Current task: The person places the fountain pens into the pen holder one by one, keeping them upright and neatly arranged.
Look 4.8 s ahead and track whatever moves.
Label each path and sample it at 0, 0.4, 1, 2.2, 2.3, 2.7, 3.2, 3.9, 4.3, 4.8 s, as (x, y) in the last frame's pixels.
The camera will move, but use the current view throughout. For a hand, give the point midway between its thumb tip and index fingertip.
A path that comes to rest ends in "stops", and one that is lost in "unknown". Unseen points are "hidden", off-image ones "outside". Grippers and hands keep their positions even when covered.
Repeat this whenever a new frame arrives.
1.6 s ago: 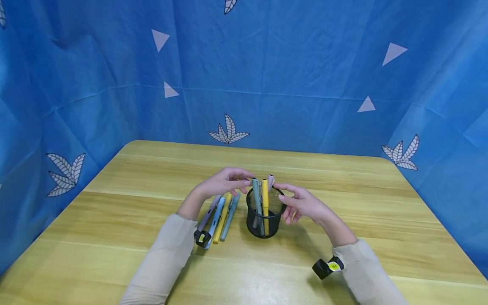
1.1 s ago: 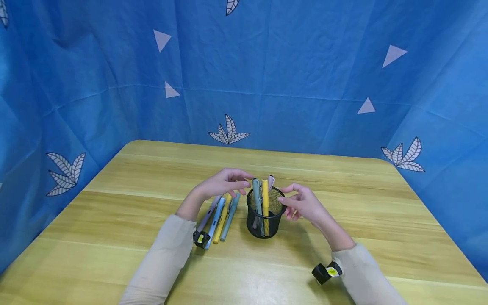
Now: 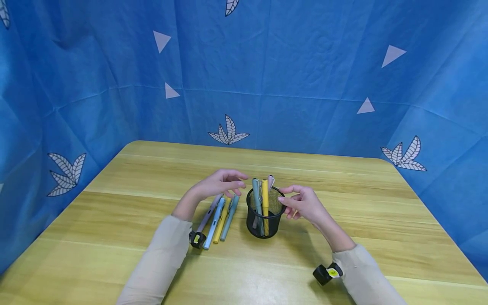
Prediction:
left hand: (248, 181) (244, 181) (235, 183) (226, 189) (226, 189) (223, 194) (221, 198) stops

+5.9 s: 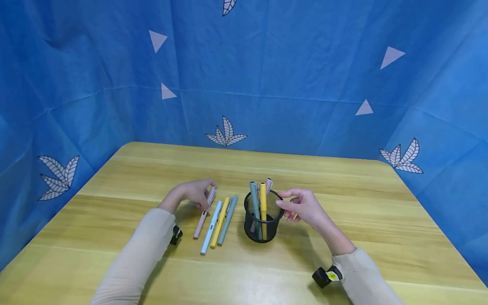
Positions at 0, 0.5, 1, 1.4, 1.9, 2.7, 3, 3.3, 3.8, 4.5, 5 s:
pale pink fountain pen: (205, 213) (210, 207) (214, 202) (217, 201) (222, 197) (230, 192) (233, 189) (235, 187) (240, 182) (245, 177) (248, 174)
left hand: (217, 198) (222, 189) (227, 186) (229, 184) (233, 179) (241, 172) (243, 170) (245, 167) (249, 161) (252, 155) (255, 153)

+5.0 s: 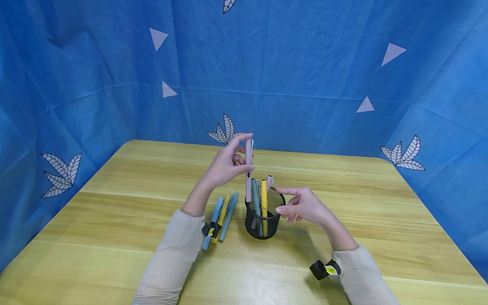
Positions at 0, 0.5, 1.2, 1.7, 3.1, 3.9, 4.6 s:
pale pink fountain pen: (249, 171) (253, 177) (253, 183) (253, 205) stops
left hand: (255, 150) (261, 156) (261, 165) (259, 172) (248, 174) (245, 174) (241, 179)

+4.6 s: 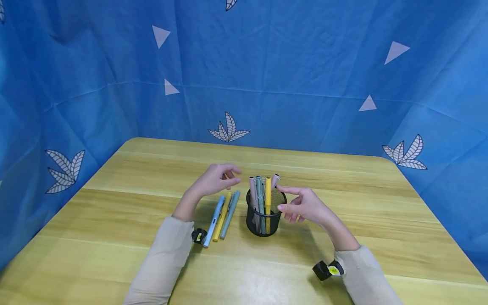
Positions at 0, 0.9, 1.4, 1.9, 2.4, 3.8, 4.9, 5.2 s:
light blue fountain pen: (214, 221) (214, 221) (214, 221) (214, 221) (214, 221) (214, 217) (213, 212) (214, 210)
left hand: (243, 177) (232, 182) (229, 188) (226, 197) (226, 204) (225, 202) (223, 196) (226, 194)

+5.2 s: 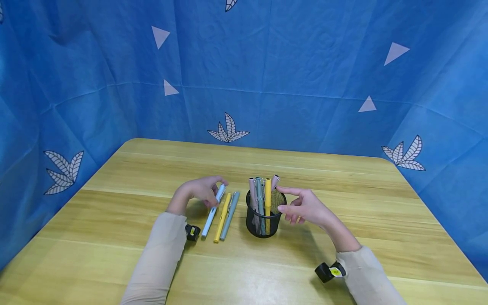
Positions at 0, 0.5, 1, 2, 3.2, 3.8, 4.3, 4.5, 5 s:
light blue fountain pen: (213, 211) (215, 207) (220, 201) (228, 196) (236, 184) (242, 178) (241, 174) (241, 172) (246, 175)
left hand: (225, 195) (229, 194) (232, 190) (239, 186) (247, 172) (251, 166) (248, 161) (248, 160) (252, 161)

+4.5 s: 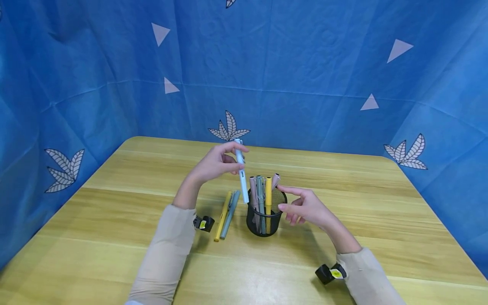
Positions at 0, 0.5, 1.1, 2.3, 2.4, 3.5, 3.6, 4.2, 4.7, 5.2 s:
light blue fountain pen: (242, 172) (247, 175) (249, 181) (250, 184) (250, 184) (251, 184) (251, 184) (253, 188) (254, 192) (254, 204)
left hand: (249, 159) (253, 161) (254, 167) (255, 166) (255, 166) (255, 168) (256, 168) (259, 174) (257, 178) (258, 178)

